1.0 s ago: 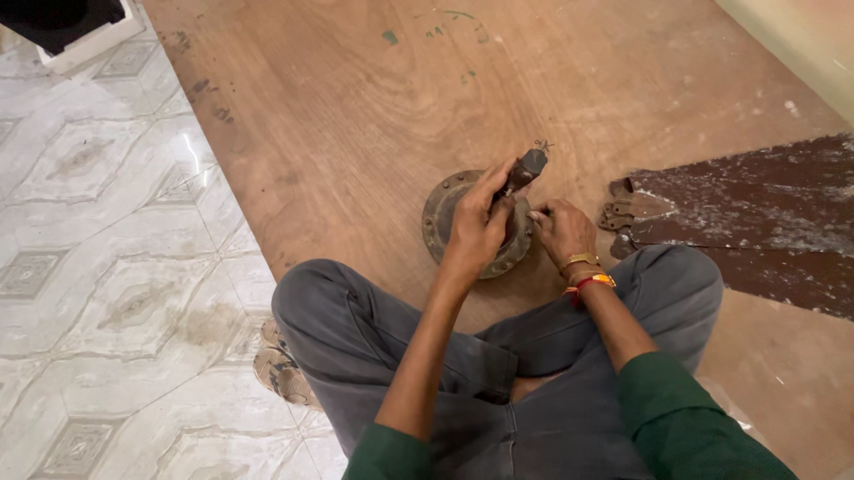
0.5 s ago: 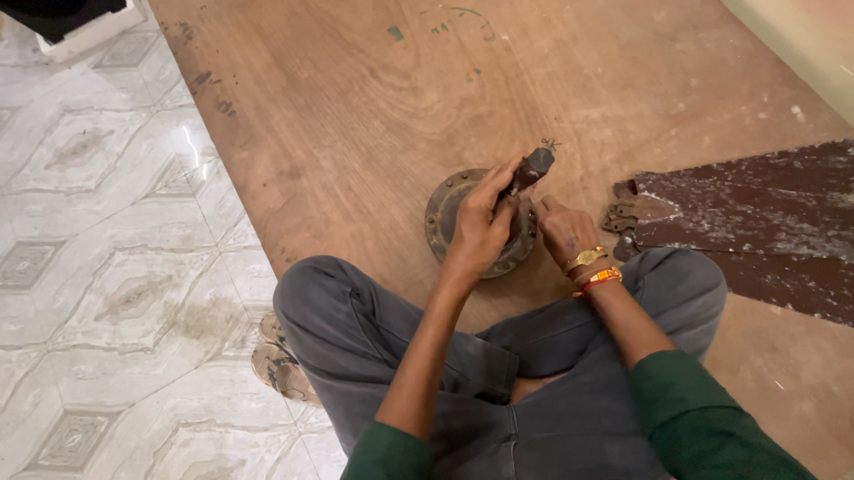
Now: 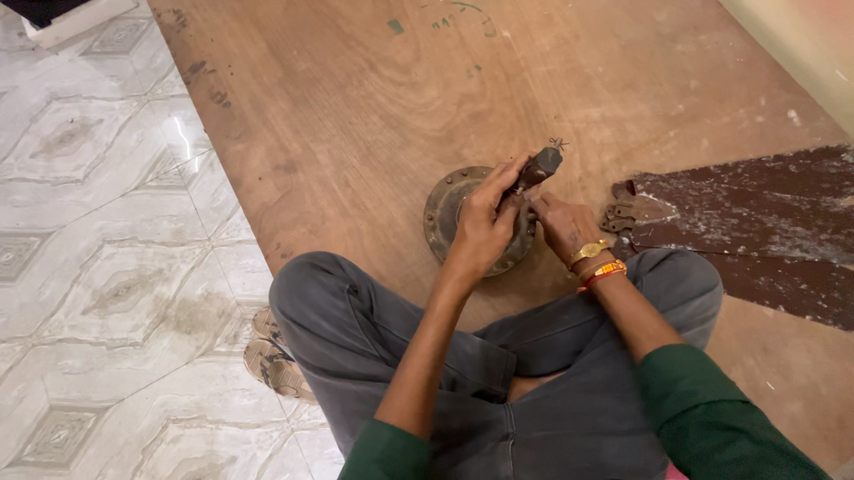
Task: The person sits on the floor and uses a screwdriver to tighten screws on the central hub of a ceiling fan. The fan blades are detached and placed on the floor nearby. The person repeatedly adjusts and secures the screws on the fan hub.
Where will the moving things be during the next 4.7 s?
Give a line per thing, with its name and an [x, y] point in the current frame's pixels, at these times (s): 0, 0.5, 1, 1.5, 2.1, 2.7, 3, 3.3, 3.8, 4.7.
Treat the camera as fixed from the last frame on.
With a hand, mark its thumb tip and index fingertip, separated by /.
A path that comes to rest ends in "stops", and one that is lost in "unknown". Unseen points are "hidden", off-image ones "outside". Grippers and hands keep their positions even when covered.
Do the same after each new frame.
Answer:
small yellow screwdriver: hidden hidden hidden hidden hidden [591, 234] [569, 216] [564, 221] [563, 221] [551, 221]
right hand: [547, 217]/[533, 204] [531, 204]/[539, 216] [532, 214]/[537, 204] [524, 207]/[537, 219] [529, 211]/[541, 212] [595, 214]/[596, 198] [582, 216]/[593, 203] [572, 217]/[589, 214] [570, 217]/[590, 218] [558, 219]/[571, 212]

